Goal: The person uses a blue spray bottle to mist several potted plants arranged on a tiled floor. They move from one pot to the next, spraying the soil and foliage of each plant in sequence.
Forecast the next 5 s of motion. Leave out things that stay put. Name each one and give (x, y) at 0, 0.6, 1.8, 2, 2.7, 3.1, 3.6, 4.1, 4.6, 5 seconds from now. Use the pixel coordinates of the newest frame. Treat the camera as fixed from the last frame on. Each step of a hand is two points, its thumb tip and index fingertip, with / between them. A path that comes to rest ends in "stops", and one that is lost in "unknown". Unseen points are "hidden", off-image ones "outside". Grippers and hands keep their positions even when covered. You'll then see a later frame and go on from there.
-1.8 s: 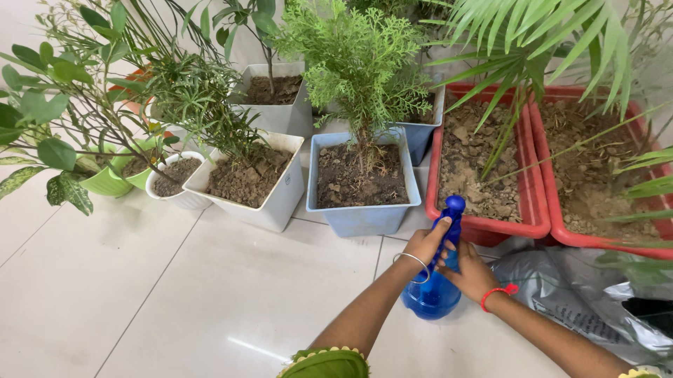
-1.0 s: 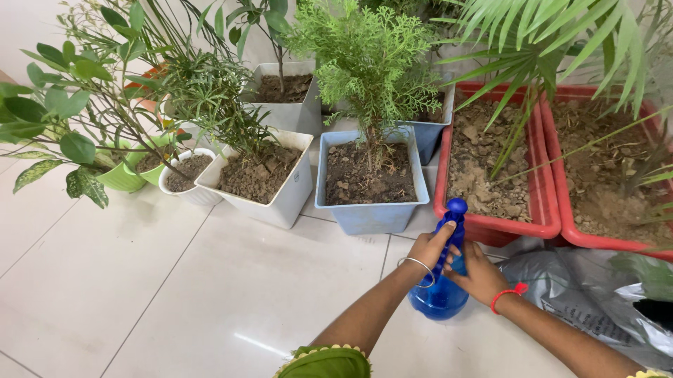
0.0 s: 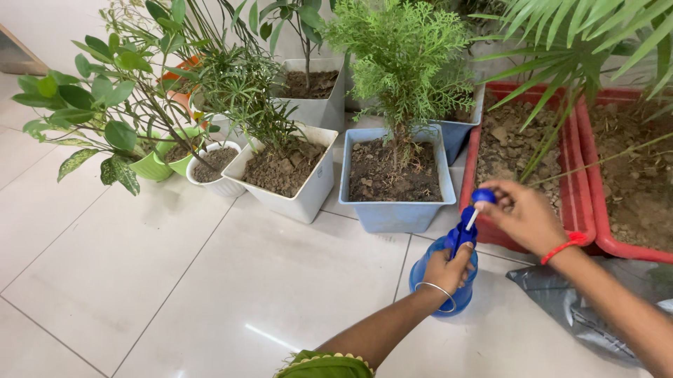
blue pump spray bottle: (448, 268) (452, 263) (309, 248) (289, 229) (323, 241) (332, 233) (334, 229) (327, 220) (341, 226) (328, 224)
left hand: (470, 244)/(468, 268) (469, 248)/(469, 272) (311, 207)/(320, 228) (303, 194)/(309, 212) (311, 192)/(323, 206) (313, 183)/(322, 200) (315, 177)/(324, 187) (326, 177)/(332, 187) (317, 171)/(334, 189) (330, 177)/(334, 188)
right hand: (481, 208)/(483, 191) (493, 216)/(505, 172) (384, 265)/(378, 249) (348, 223)/(346, 211) (312, 200)/(327, 201) (319, 185)/(321, 201) (319, 189)/(321, 199) (335, 209)/(333, 193) (332, 206)/(333, 195) (335, 202)/(335, 198)

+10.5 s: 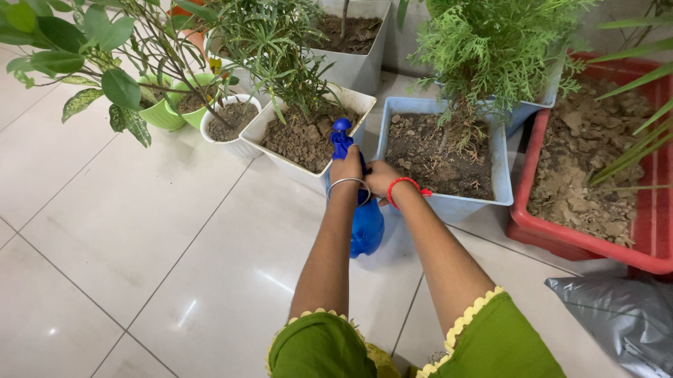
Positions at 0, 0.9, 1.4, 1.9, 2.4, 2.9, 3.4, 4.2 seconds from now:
blue pump spray bottle: (359, 205) (360, 207) (362, 206) (361, 209) (360, 217) (340, 223) (329, 226) (354, 200)
left hand: (354, 145)/(351, 162) (351, 144)/(352, 164) (349, 142)/(353, 163) (352, 151)/(350, 165) (345, 153)/(350, 174) (347, 171)/(343, 186) (336, 175)/(336, 198) (324, 188)/(319, 187)
right hand: (357, 184)/(359, 179) (354, 185)/(358, 179) (354, 185)/(358, 178) (355, 188)/(358, 180) (351, 195)/(355, 186) (347, 199)/(353, 197) (332, 202)/(335, 205) (367, 149)/(364, 173)

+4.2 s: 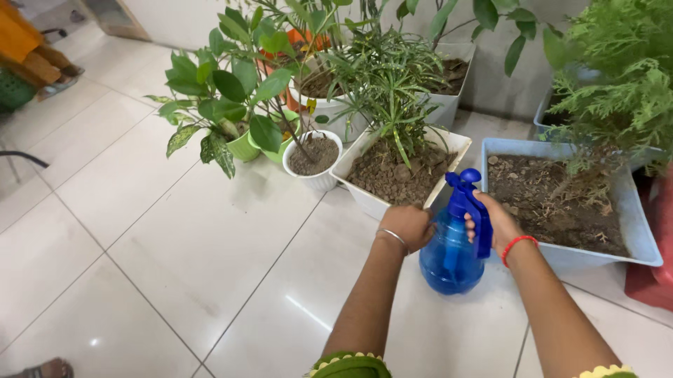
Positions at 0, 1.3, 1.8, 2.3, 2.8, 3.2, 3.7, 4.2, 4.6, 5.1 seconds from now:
blue pump spray bottle: (455, 242) (412, 244) (417, 244) (420, 244) (427, 247) (431, 251) (427, 257) (430, 248) (435, 246) (436, 250)
left hand: (432, 228)/(422, 225) (408, 245)/(386, 234) (405, 223)/(407, 201) (397, 237)/(404, 201) (397, 239)/(405, 202) (401, 231)/(405, 200) (405, 222)/(405, 198) (419, 222)/(411, 219) (420, 216)/(414, 219) (428, 209)/(423, 211)
right hand: (475, 190)/(468, 214) (430, 202)/(419, 224) (431, 202)/(422, 225) (433, 201)/(425, 222) (430, 200)/(425, 224) (427, 207)/(426, 228) (435, 196)/(429, 226) (435, 197)/(430, 223) (449, 197)/(443, 225) (452, 201)/(443, 227)

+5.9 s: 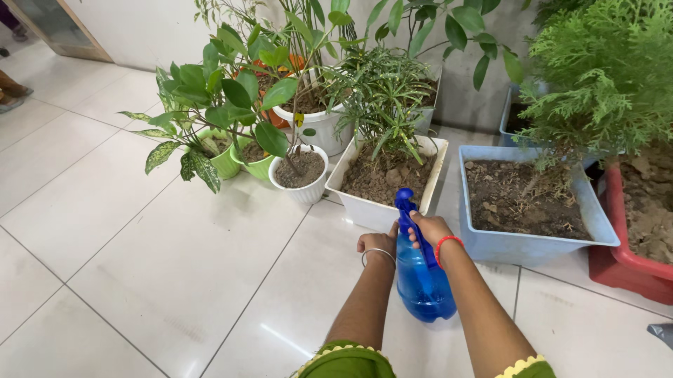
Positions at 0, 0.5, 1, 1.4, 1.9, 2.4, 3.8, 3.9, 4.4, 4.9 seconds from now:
blue pump spray bottle: (420, 262) (428, 263) (449, 263) (448, 267) (447, 268) (445, 263) stops
left hand: (384, 247)/(393, 218) (393, 240)/(394, 212) (390, 239)/(395, 213) (394, 238)/(394, 212) (388, 249)/(394, 210) (381, 253)/(392, 211) (400, 248)/(409, 216) (400, 248)/(410, 216) (399, 244)/(409, 217) (408, 254)/(411, 218)
right hand: (412, 212)/(411, 232) (423, 204)/(423, 234) (436, 214)/(439, 241) (435, 219)/(436, 239) (434, 214)/(436, 240) (433, 215)/(435, 240) (433, 218)/(435, 239) (433, 214)/(434, 236) (435, 219)/(437, 239) (434, 220)/(437, 241)

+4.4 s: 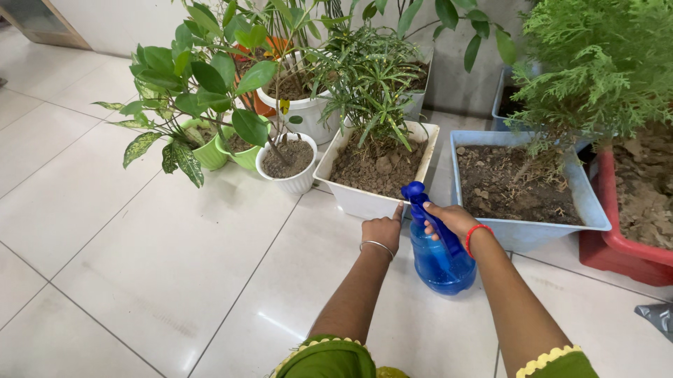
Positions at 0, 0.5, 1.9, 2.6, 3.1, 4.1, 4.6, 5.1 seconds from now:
left hand: (389, 230)/(399, 202) (398, 240)/(400, 203) (388, 240)/(390, 234) (388, 239)/(390, 239) (391, 237)/(391, 232) (382, 247)/(384, 239) (385, 248)/(385, 237) (387, 245)/(386, 235)
right hand: (425, 204)/(427, 224) (424, 205)/(427, 226) (426, 204)/(430, 225) (422, 190)/(423, 215) (420, 200)/(422, 219) (426, 198)/(428, 220) (418, 197)/(419, 219) (419, 201)/(419, 219)

